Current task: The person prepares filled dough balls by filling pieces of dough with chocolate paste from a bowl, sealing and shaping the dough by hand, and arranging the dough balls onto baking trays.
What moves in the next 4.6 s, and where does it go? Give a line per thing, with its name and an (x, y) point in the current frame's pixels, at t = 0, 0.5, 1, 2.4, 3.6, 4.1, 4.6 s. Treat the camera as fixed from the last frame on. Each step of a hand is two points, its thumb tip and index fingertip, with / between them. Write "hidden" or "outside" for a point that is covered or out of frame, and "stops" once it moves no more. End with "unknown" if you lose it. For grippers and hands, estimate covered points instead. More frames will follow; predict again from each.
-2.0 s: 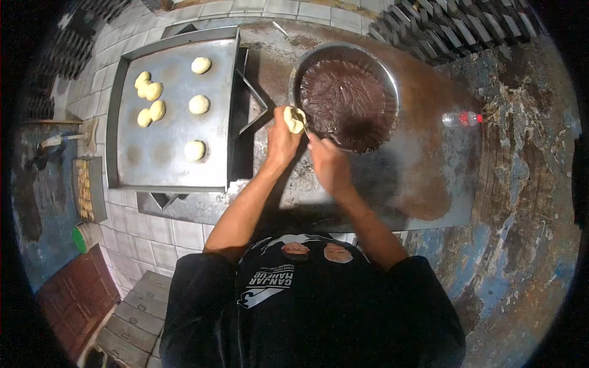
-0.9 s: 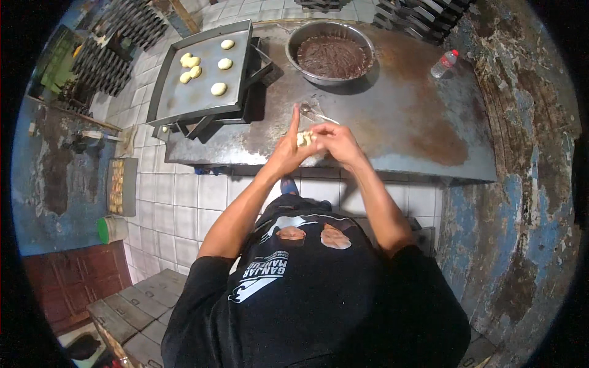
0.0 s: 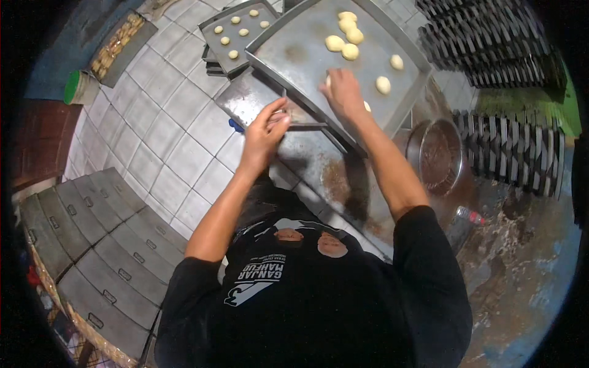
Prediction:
pale dough ball: (350, 52) (350, 54) (375, 171) (413, 154) (389, 212) (372, 235) (355, 187)
left hand: (290, 121)/(285, 101) (281, 108)/(285, 94) (374, 153)/(374, 163) (417, 164)/(422, 140) (397, 228)/(396, 216) (383, 244)/(392, 223) (370, 180)/(376, 164)
right hand: (325, 81)/(337, 68) (360, 45)/(360, 46) (375, 174)/(383, 161) (416, 168)/(414, 170) (412, 237)/(423, 227) (386, 248)/(386, 240) (369, 187)/(355, 174)

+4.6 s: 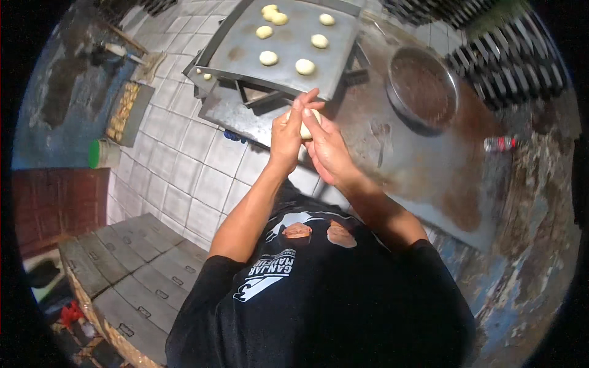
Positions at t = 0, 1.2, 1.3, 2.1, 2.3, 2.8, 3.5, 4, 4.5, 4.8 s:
metal spoon: (380, 141) (380, 141) (380, 141) (380, 141) (375, 140) (405, 92) (393, 101) (389, 137) stops
pale dough ball: (308, 125) (238, 50) stops
pale dough ball: (264, 32) (277, 86) (285, 89) (344, 168) (359, 135) (373, 87) (386, 93) (386, 147) (394, 175) (374, 178)
left hand: (300, 102)/(315, 93) (253, 70)/(264, 69) (264, 74)/(277, 74) (358, 177)/(360, 167) (374, 150)/(374, 122) (387, 92)/(383, 76) (390, 94)/(387, 82) (396, 161)/(396, 140) (422, 186)/(421, 175) (397, 192)/(397, 177)
right hand: (309, 111)/(299, 110) (269, 70)/(272, 58) (277, 79)/(280, 66) (375, 156)/(377, 153) (380, 152)/(382, 150) (412, 100)/(411, 103) (399, 113)/(400, 107) (401, 152)/(406, 137) (419, 184)/(422, 174) (405, 198)/(409, 179)

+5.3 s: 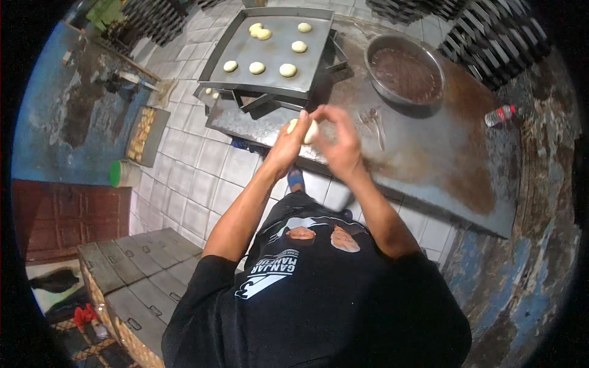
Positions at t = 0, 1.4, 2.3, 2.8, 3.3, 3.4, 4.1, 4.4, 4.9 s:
metal spoon: (377, 127) (377, 127) (377, 127) (374, 108) (381, 74) (380, 73) (375, 110) (358, 126) (358, 126)
pale dough ball: (306, 130) (270, 45) stops
pale dough ball: (264, 34) (282, 29) (342, 159) (349, 93) (357, 64) (360, 64) (372, 127) (385, 141) (355, 156)
left hand: (307, 114)/(322, 112) (236, 63)/(242, 61) (338, 160)/(340, 156) (357, 111)/(355, 91) (365, 73)/(358, 63) (367, 72)/(360, 63) (378, 141)/(377, 124) (397, 150)/(394, 147) (367, 159)/(373, 148)
right hand: (316, 126)/(324, 107) (285, 30)/(291, 30) (344, 156)/(347, 151) (373, 114)/(373, 115) (388, 78)/(384, 82) (388, 78)/(382, 80) (382, 127)/(384, 114) (396, 153)/(402, 138) (371, 154)/(372, 136)

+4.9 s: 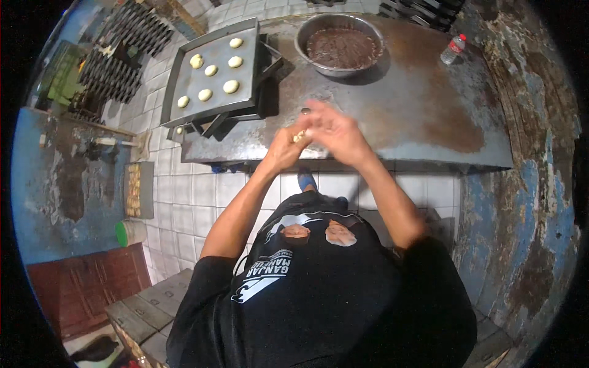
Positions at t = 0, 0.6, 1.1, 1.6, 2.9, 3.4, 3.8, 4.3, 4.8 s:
pale dough ball: (300, 136) (223, 104) (216, 50) stops
pale dough ball: (196, 58) (196, 58) (196, 58) (196, 58) (201, 52) (236, 29) (289, 119) (344, 139) (312, 151)
pale dough ball: (197, 63) (197, 63) (197, 63) (197, 63) (208, 69) (202, 66) stops
left hand: (317, 136)/(322, 124) (214, 96)/(233, 91) (180, 97)/(183, 93) (203, 74)/(198, 62) (208, 76)/(210, 70) (204, 58)/(208, 56) (290, 102)/(297, 107) (335, 127)/(341, 137) (307, 162)/(309, 155)
right hand: (316, 129)/(312, 113) (225, 111)/(229, 96) (219, 53)/(222, 46) (204, 45)/(212, 49) (211, 46)/(214, 44) (245, 31)/(254, 23) (296, 120)/(301, 111) (342, 148)/(344, 141) (314, 154)/(314, 148)

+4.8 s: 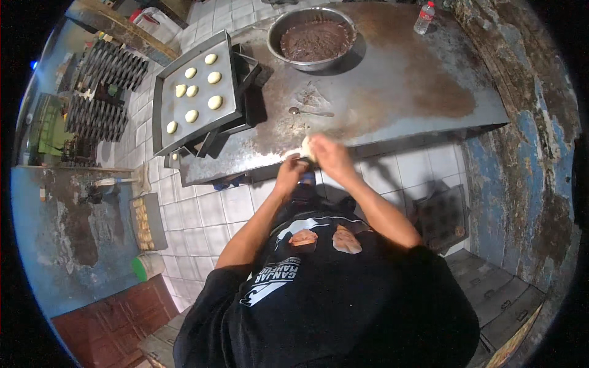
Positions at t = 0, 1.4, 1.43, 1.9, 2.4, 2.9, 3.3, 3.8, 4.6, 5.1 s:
metal spoon: (309, 112) (300, 68) (297, 68) (319, 98) (319, 105) stops
pale dough ball: (306, 149) (277, 71) (279, 71) (291, 93) (314, 108) (305, 126) (264, 139) (198, 132) (171, 99) (171, 99)
left hand: (304, 161)/(305, 154) (283, 66)/(272, 61) (285, 65)/(272, 61) (296, 97)/(290, 85) (330, 108)/(324, 99) (321, 121)/(315, 101) (277, 131)/(261, 106) (170, 122)/(184, 110) (155, 166)/(156, 160) (163, 132)/(167, 128)
right hand: (309, 152)/(308, 146) (302, 62)/(299, 64) (299, 62)/(296, 62) (320, 94)/(317, 86) (333, 104)/(329, 86) (316, 124)/(308, 93) (267, 129)/(251, 111) (177, 119)/(178, 128) (162, 93)/(169, 93) (187, 88)/(191, 83)

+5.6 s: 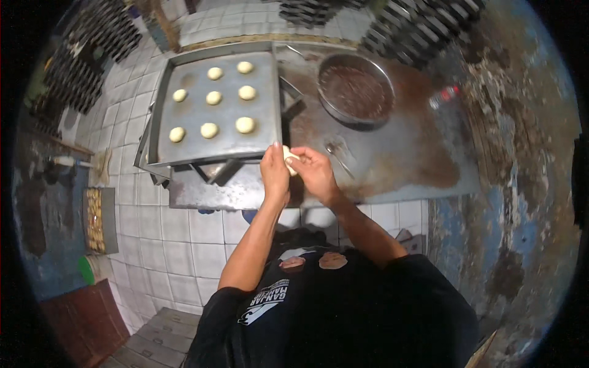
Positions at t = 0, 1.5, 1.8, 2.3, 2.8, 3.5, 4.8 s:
metal spoon: (338, 158) (330, 156) (318, 173) (347, 130) (337, 128) (334, 148) (334, 148)
pale dough ball: (290, 160) (328, 145) (312, 157) (319, 108) (324, 110) (353, 154) (381, 181)
left hand: (274, 140)/(285, 153) (341, 150)/(328, 132) (322, 161)/(317, 151) (333, 119)/(324, 108) (333, 118)/(321, 106) (360, 167)/(354, 145) (384, 179)/(380, 159)
right hand: (289, 160)/(287, 152) (347, 157)/(349, 151) (337, 175)/(337, 168) (360, 118)/(360, 120) (352, 119)/(350, 117) (361, 150)/(359, 137) (395, 170)/(398, 149)

